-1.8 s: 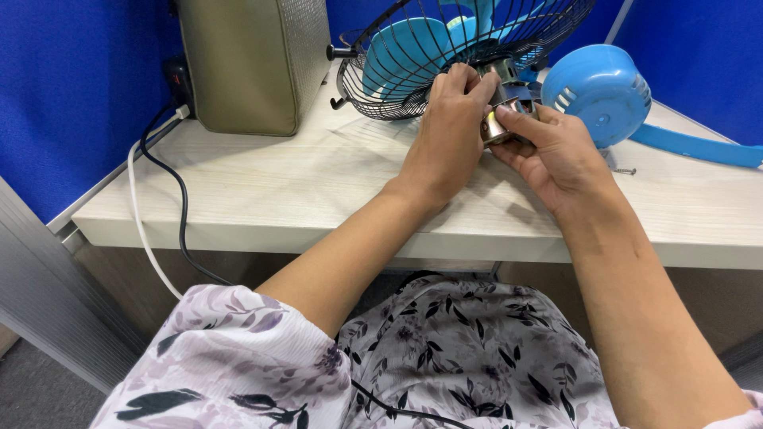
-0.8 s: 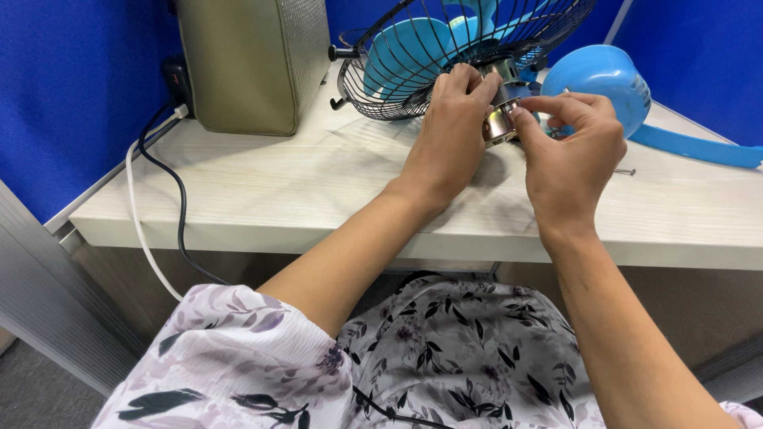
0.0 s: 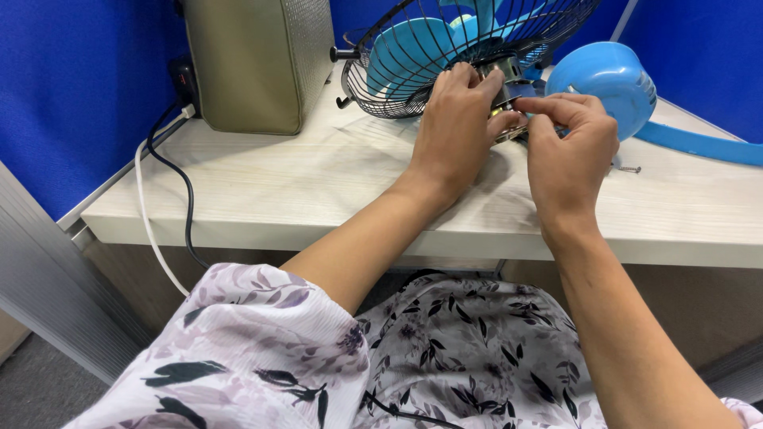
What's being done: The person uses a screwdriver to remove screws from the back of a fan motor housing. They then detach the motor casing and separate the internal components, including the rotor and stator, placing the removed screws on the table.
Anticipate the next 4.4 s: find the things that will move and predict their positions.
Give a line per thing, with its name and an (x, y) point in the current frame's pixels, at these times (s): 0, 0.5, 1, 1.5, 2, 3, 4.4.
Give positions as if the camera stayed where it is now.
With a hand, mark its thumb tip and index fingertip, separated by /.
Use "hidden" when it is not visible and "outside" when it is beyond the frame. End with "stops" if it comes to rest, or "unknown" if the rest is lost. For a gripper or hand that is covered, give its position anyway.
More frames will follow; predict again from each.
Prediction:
left hand: (521, 117)/(500, 78) (519, 117)/(498, 72) (515, 119)/(499, 76) (505, 117)/(496, 74) (501, 115)/(497, 80) (499, 116)/(497, 86) (473, 120)/(493, 78)
right hand: (538, 115)/(521, 100) (537, 118)/(522, 99) (527, 111)/(520, 100) (518, 116)/(516, 103) (512, 120)/(516, 112) (508, 151)/(477, 137) (525, 115)/(513, 117)

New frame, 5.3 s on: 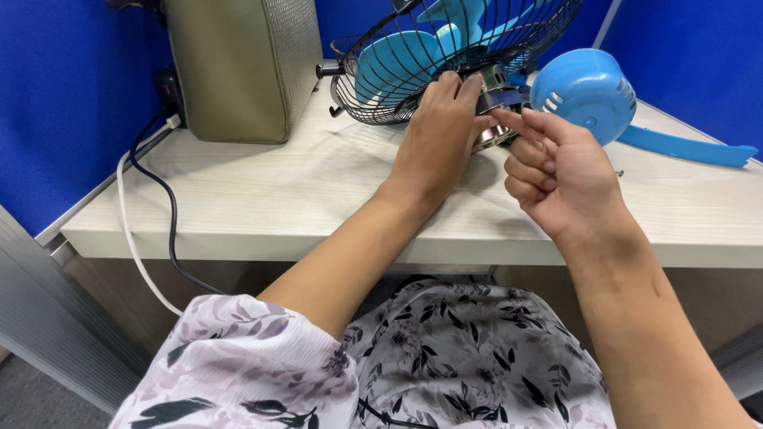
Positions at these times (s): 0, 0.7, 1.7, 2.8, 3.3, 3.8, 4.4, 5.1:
fan head with blue blades, wire guard and metal motor: (470, 58) (464, 56) (462, 55) (457, 47) (459, 46) (465, 49) stops
long metal screw: hidden hidden hidden hidden hidden hidden (534, 135) (528, 166)
left hand: (491, 121)/(479, 81) (486, 111)/(466, 89) (485, 106)/(466, 87) (486, 102)/(466, 75) (485, 102)/(467, 81) (490, 104)/(471, 85) (483, 106)/(470, 87) (482, 104)/(469, 85)
right hand: (531, 112)/(499, 115) (528, 185)/(514, 177) (514, 182)/(509, 149) (478, 75)/(500, 71) (481, 71)/(498, 73) (512, 42)/(516, 57) (546, 117)/(543, 124) (525, 177)/(534, 173)

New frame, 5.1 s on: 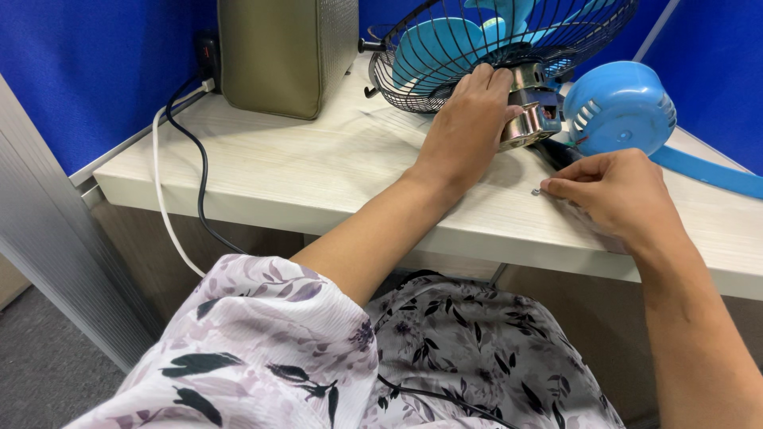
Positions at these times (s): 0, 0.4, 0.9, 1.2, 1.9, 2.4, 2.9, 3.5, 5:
fan head with blue blades, wire guard and metal motor: (510, 55) (508, 51) (500, 46) (494, 49) (507, 53) stops
long metal screw: (557, 175) (552, 190) stops
left hand: (518, 109)/(508, 88) (517, 105)/(484, 101) (455, 107)/(454, 95) (466, 72)/(457, 103) (496, 73)/(495, 73) (503, 91)/(521, 74) (506, 92)/(522, 74) (505, 92)/(520, 77) (512, 92)/(522, 77)
right hand: (549, 187)/(559, 184) (605, 112)/(593, 126) (547, 89)/(526, 103) (514, 113)/(514, 96) (527, 116)/(527, 114) (521, 118)/(518, 103) (531, 120)/(523, 104) (548, 120)/(533, 104) (541, 124)/(521, 106)

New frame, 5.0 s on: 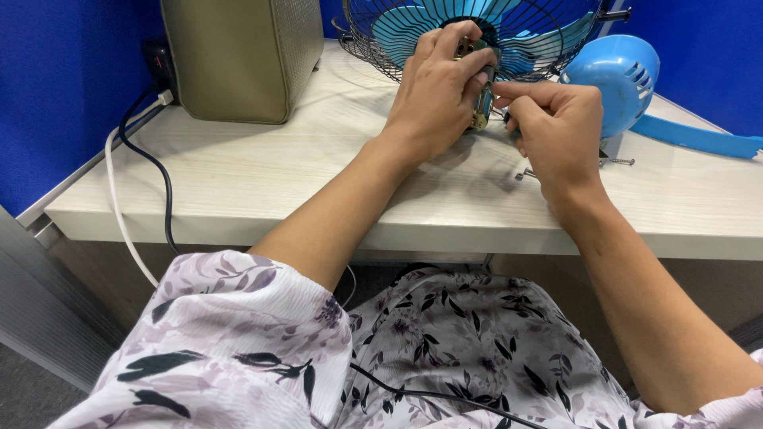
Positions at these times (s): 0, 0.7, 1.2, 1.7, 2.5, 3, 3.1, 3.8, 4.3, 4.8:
left hand: (484, 78)/(493, 61) (486, 107)/(490, 62) (487, 104)/(490, 60) (486, 104)/(489, 64) (485, 110)/(491, 63) (490, 124)/(491, 61) (494, 117)/(490, 64) (478, 73)/(488, 58) (472, 90)/(483, 57) (476, 100)/(469, 49)
right hand: (516, 107)/(494, 90) (521, 104)/(497, 87) (516, 107)/(497, 89) (516, 102)/(495, 88) (529, 104)/(509, 96) (508, 124)/(473, 120) (511, 127)/(476, 122) (519, 126)/(520, 123) (455, 169)/(447, 162) (515, 58)/(508, 50)

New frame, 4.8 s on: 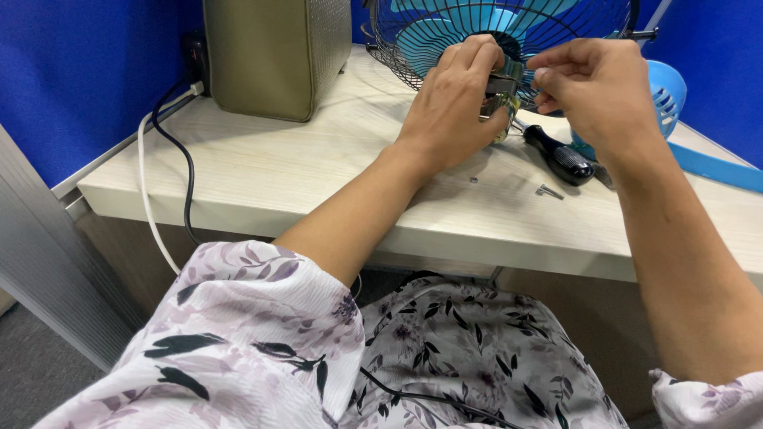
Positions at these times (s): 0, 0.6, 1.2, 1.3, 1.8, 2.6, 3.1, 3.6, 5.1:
long metal screw: hidden hidden hidden hidden hidden hidden hidden (516, 136) (538, 184)
left hand: (500, 113)/(498, 63) (506, 93)/(484, 49) (506, 100)/(493, 48) (507, 99)/(493, 49) (508, 99)/(495, 54) (505, 98)/(493, 54) (503, 99)/(489, 54) (499, 81)/(486, 57) (476, 102)/(445, 83)
right hand: (542, 75)/(535, 67) (526, 67)/(513, 54) (518, 62)/(535, 71) (516, 63)/(537, 73) (523, 60)/(531, 69) (504, 59)/(511, 55) (498, 64)/(510, 55) (521, 142)/(523, 135) (503, 105)/(491, 115)

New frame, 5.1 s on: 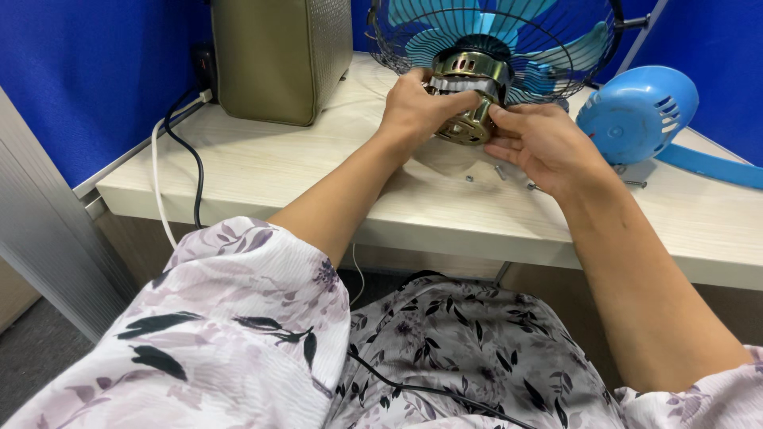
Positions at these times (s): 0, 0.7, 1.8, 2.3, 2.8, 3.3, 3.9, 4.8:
fan head with blue blades, wire guard and metal motor: (482, 51) (469, 48) (463, 44) (455, 49) (457, 47) (469, 50) (474, 50) (478, 47)
left hand: (471, 103)/(442, 85) (486, 100)/(424, 91) (421, 74)/(413, 92) (448, 72)/(411, 84) (467, 106)/(415, 86) (475, 111)/(444, 110) (472, 77)/(466, 74) (478, 91)/(494, 67)
right hand: (498, 106)/(488, 116) (499, 115)/(486, 108) (492, 114)/(477, 101) (489, 112)/(476, 100) (490, 111)/(477, 96) (513, 94)/(499, 83) (507, 92)/(498, 83) (500, 91)/(500, 78)

